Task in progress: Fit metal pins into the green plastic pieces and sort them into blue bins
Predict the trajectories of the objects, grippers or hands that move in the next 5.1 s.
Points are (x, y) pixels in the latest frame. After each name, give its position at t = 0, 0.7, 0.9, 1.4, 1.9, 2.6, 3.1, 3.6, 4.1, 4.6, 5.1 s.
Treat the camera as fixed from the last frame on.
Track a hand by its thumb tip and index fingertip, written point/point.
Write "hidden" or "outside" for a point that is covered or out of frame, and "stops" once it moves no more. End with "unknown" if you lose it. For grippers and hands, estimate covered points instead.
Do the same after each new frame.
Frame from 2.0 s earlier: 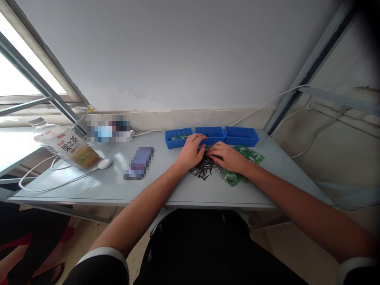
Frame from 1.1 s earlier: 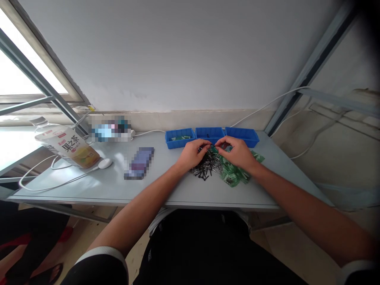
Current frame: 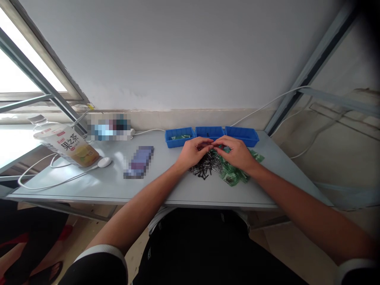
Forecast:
small metal pin: (212, 146) (211, 148) (212, 146) (214, 146) (215, 146) (212, 144) (212, 144) (211, 144) (210, 145) (210, 147) (216, 138)
right hand: (215, 148)/(211, 147) (213, 150)/(214, 149) (214, 148)/(216, 146) (213, 148)/(213, 147) (214, 148)/(213, 147) (214, 148)/(210, 142) (215, 148)/(214, 148) (215, 148)/(213, 148) (214, 147)/(211, 145) (213, 150)/(212, 150) (216, 137)/(217, 139)

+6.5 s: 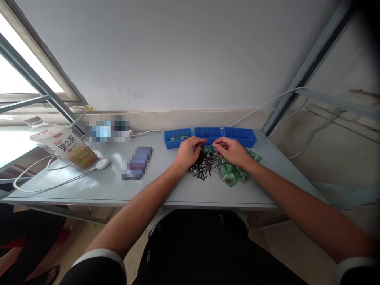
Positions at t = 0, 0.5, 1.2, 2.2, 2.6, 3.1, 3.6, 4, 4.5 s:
left hand: (199, 146)/(207, 142) (207, 147)/(209, 143) (208, 145)/(209, 142) (209, 148)/(208, 145) (211, 149)/(211, 141) (210, 144)/(210, 142) stops

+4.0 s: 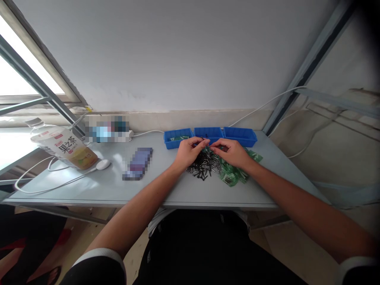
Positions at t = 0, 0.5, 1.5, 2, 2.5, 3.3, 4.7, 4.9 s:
left hand: (209, 141)/(207, 147) (209, 142)/(208, 144) (210, 148)/(211, 147) (211, 146)/(212, 144) (211, 146)/(212, 143) (208, 147)/(212, 140) (206, 153)/(210, 152) (206, 153)/(209, 152)
right hand: (212, 148)/(211, 150) (212, 149)/(211, 150) (213, 147)/(211, 142) (212, 148)/(211, 147) (212, 147)/(210, 146) (212, 149)/(213, 150) (219, 153)/(218, 153) (219, 152)/(221, 153)

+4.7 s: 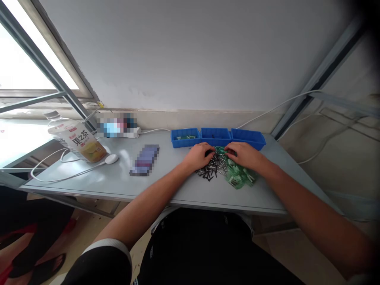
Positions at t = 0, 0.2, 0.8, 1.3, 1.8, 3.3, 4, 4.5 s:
green plastic piece: hidden hidden hidden (230, 140) (218, 146) (219, 144) (220, 144) (226, 139)
left hand: (214, 153)/(217, 152) (214, 153)/(217, 152) (214, 153)/(217, 152) (225, 157)/(223, 145) (219, 150)/(219, 137) (220, 149)/(217, 137) (220, 149)/(217, 137) (221, 150)/(226, 143)
right hand: (226, 154)/(225, 153) (227, 153)/(228, 154) (235, 162)/(231, 157) (231, 143)/(229, 138) (223, 148)/(222, 142) (222, 147)/(223, 139) (222, 148)/(223, 142) (224, 145)/(230, 140)

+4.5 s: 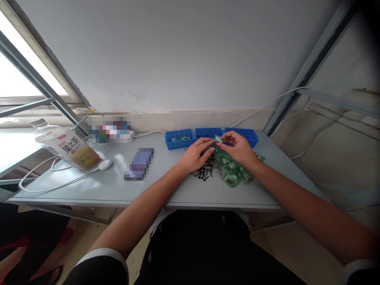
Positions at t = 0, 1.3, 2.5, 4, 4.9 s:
green plastic piece: (218, 139) (212, 142) (214, 141) (212, 143) (209, 146)
left hand: (213, 151)/(218, 144) (212, 147)/(208, 139) (210, 146)/(209, 138) (215, 151)/(214, 143) (212, 151)/(210, 143)
right hand: (217, 145)/(222, 140) (216, 145)/(217, 143) (216, 144)/(218, 143) (214, 151)/(213, 140) (213, 149)/(213, 145)

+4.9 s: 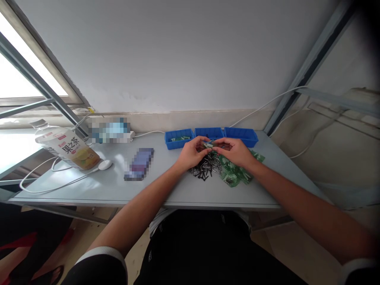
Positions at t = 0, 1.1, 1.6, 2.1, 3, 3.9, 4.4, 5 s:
green plastic piece: (208, 146) (212, 143) (208, 141) (210, 144) (207, 141) (210, 144) (202, 141) hidden
left hand: (211, 150)/(210, 142) (212, 149)/(209, 137) (211, 146)/(208, 140) (212, 148)/(208, 133) (209, 145)/(209, 142) (215, 150)/(212, 139) (204, 143)/(206, 137) (191, 139)/(190, 138)
right hand: (213, 148)/(213, 145) (216, 145)/(216, 143) (212, 151)/(210, 144) (213, 149)/(211, 146) (217, 143)/(216, 137) (212, 152)/(211, 143) (214, 148)/(213, 144) (211, 154)/(210, 151)

